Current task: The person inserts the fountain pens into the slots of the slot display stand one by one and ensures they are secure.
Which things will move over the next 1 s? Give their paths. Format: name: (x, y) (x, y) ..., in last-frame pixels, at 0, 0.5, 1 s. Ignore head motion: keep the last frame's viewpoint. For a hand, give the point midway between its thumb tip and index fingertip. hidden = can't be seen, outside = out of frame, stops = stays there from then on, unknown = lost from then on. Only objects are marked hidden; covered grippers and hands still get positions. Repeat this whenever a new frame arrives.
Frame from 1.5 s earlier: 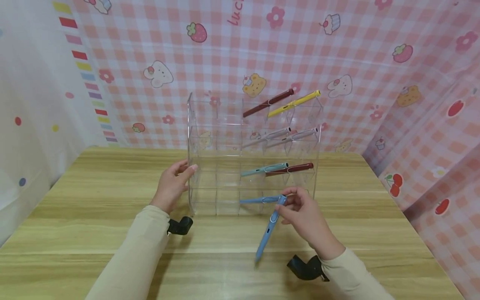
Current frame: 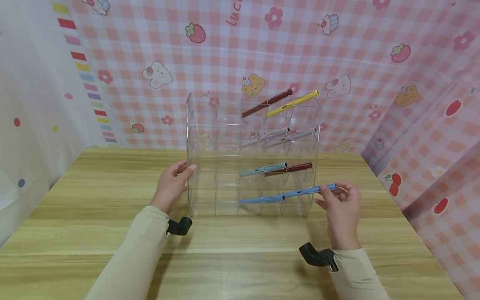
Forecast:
blue fountain pen: (309, 191) (296, 195) hidden
right hand: (323, 183) (309, 189) unknown

